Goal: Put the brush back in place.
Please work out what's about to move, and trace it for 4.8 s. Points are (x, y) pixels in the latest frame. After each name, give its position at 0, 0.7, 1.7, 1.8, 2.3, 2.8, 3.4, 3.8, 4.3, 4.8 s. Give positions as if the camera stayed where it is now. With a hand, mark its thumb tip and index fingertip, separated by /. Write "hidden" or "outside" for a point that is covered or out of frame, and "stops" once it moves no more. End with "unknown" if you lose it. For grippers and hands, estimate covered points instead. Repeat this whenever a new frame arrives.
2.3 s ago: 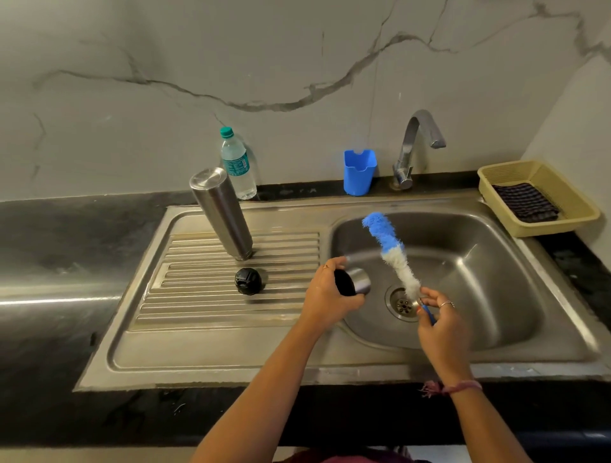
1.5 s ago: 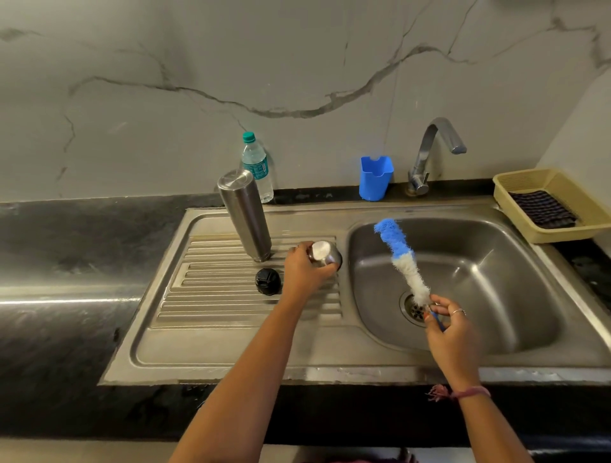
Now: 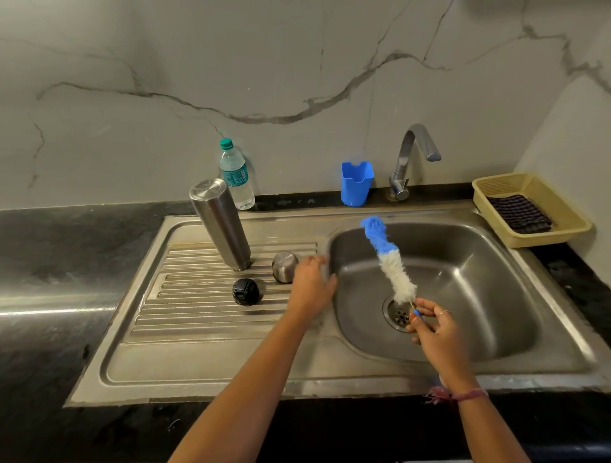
blue and white bottle brush: (401, 284) (417, 275) (442, 272) (436, 280) (429, 270) (426, 270) (404, 251) (398, 226) (411, 210) (417, 112)
left hand: (333, 276)/(325, 260) (428, 286)/(428, 288) (388, 296)/(388, 290) (386, 297)/(386, 291) (372, 291)/(373, 286) (378, 289)/(380, 282) (402, 259)/(404, 258) (398, 237)/(402, 237) (406, 231)/(410, 233) (384, 276)/(378, 267)
right hand: (412, 315)/(414, 300) (442, 316)/(430, 318) (481, 304)/(479, 315) (476, 306)/(476, 318) (460, 304)/(457, 317) (449, 302)/(447, 319) (438, 295)/(423, 294) (459, 271)/(453, 251) (453, 202)/(447, 200) (438, 56)/(441, 56)

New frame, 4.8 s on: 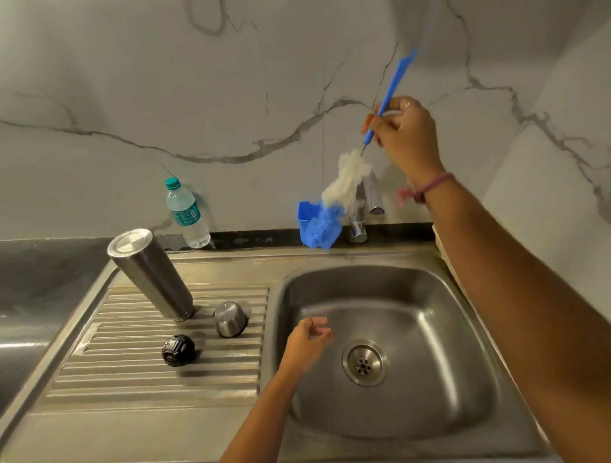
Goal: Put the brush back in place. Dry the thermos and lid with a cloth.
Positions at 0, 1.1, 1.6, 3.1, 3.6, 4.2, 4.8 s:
blue and white bottle brush: (355, 166) (324, 182) (325, 183) (324, 176) stops
left hand: (331, 333)/(326, 322) (319, 334)/(319, 326) (321, 333)/(321, 326) (319, 332)/(320, 325) (319, 332)/(320, 325) (312, 328)/(313, 321) (274, 351)/(276, 329)
right hand: (371, 113)/(376, 112) (324, 151)/(328, 150) (324, 159)/(333, 157) (324, 142)/(330, 144) (328, 154)/(336, 153) (350, 150)/(356, 138) (312, 306)/(314, 289)

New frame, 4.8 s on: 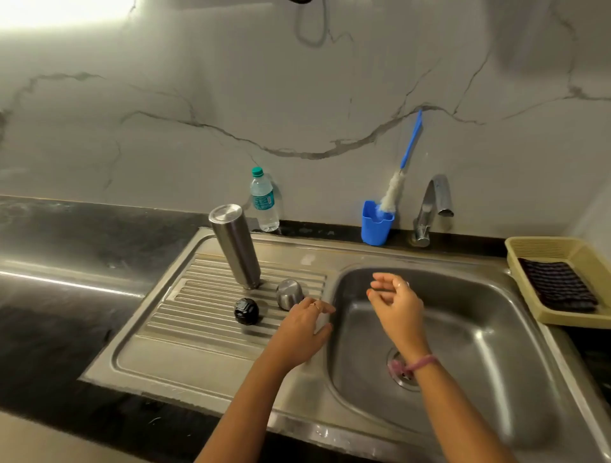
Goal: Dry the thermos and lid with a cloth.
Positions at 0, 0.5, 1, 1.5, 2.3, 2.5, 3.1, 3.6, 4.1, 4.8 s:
steel thermos body: (238, 247) (241, 247) (244, 246) (251, 219) (389, 295) (403, 303) (413, 318) (408, 312) (397, 307) (383, 318)
dark checkered cloth: (558, 284) (558, 284) (558, 284) (558, 284) (558, 284) (558, 284) (545, 284) (545, 275) (598, 245) (489, 320)
left hand: (330, 325)/(333, 308) (247, 242)/(224, 210) (251, 224)/(210, 209) (256, 202)/(223, 188) (380, 264)/(360, 269) (399, 274)/(379, 275) (427, 292)/(399, 283) (431, 290)/(394, 277) (420, 292)/(390, 272) (409, 313)/(386, 279)
right hand: (370, 292)/(373, 277) (346, 307)/(348, 297) (347, 306)/(348, 297) (370, 320)/(370, 311) (536, 309)/(539, 301) (570, 283)/(571, 276) (563, 283)/(569, 285) (564, 271)/(568, 278) (607, 233)/(592, 241) (504, 311)/(491, 305)

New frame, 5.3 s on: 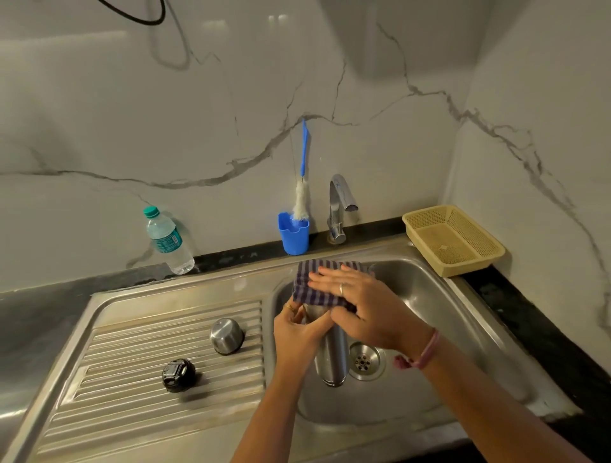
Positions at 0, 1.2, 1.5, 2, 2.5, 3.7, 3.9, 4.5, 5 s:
steel thermos body: (327, 334) (335, 331) (337, 329) (317, 313) (330, 322) (329, 321) (312, 311) (341, 317) (312, 291)
dark checkered cloth: (327, 283) (355, 277) (344, 292) (323, 284) (324, 266) (320, 268) (338, 334) (329, 241) (336, 303)
left hand: (341, 314)/(325, 296) (343, 307)/(331, 287) (323, 286)/(322, 282) (295, 262)/(309, 265) (298, 260)/(323, 260) (301, 265)/(323, 266) (279, 262)/(303, 266) (318, 262)/(330, 268) (283, 249)/(295, 264)
right hand: (329, 306)/(308, 278) (368, 283)/(346, 283) (346, 270)/(333, 276) (317, 292)/(332, 258) (321, 256)/(330, 246) (319, 264)/(325, 242) (337, 343)/(342, 304) (327, 233)/(325, 224) (328, 314)/(344, 271)

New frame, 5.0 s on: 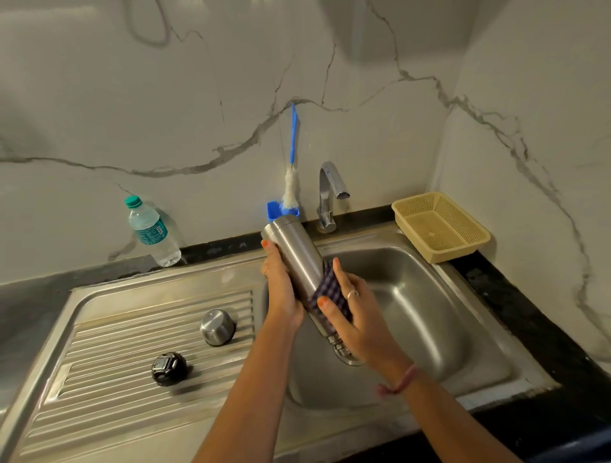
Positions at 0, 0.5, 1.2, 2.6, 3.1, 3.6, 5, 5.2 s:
steel thermos body: (305, 280) (336, 291) (363, 289) (364, 299) (325, 284) (340, 288) (341, 281) (320, 279)
dark checkered cloth: (329, 291) (323, 224) (345, 216) (335, 226) (366, 300) (335, 245) (339, 232) (361, 300)
left hand: (275, 237)/(287, 253) (305, 252)/(328, 248) (333, 246)/(347, 245) (342, 254)/(347, 259) (296, 259)/(310, 262) (311, 248)/(328, 249) (314, 247)/(334, 242) (289, 250)/(308, 250)
right hand: (322, 302)/(337, 259) (311, 227)/(319, 200) (338, 205)/(338, 194) (330, 215)/(328, 205) (362, 310)/(365, 265) (332, 246)/(339, 216) (327, 238)/(342, 211) (352, 315)/(357, 271)

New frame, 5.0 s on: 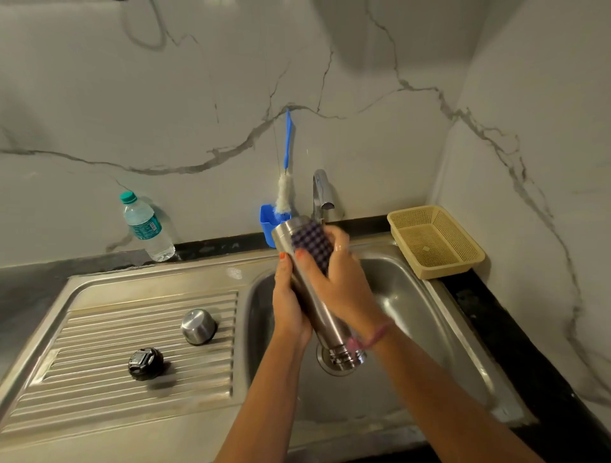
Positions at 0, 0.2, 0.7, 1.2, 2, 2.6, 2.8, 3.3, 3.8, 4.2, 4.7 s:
steel thermos body: (315, 294) (297, 289) (319, 297) (308, 286) (308, 298) (309, 306) (298, 293) (319, 305) (287, 292) (318, 315) (309, 306)
dark checkered cloth: (313, 245) (328, 317) (307, 251) (324, 284) (313, 272) (318, 297) (324, 317) (301, 241) (311, 318) (296, 243) (304, 264)
left hand: (290, 257)/(313, 253) (266, 258)/(289, 258) (293, 261)/(316, 255) (281, 256)/(308, 258) (293, 254)/(293, 263) (302, 260)/(297, 267) (281, 253)/(294, 261) (296, 258)/(315, 258) (266, 261)/(286, 266) (296, 265)/(317, 267) (279, 266)/(307, 268)
right hand: (299, 250)/(320, 224) (315, 331)/(329, 286) (299, 256)/(308, 216) (318, 293)/(330, 249) (304, 276)/(319, 238) (313, 310)/(327, 268) (321, 332)/(332, 285) (296, 240)/(310, 214) (303, 331)/(315, 281) (289, 245)/(299, 215) (296, 265)/(307, 233)

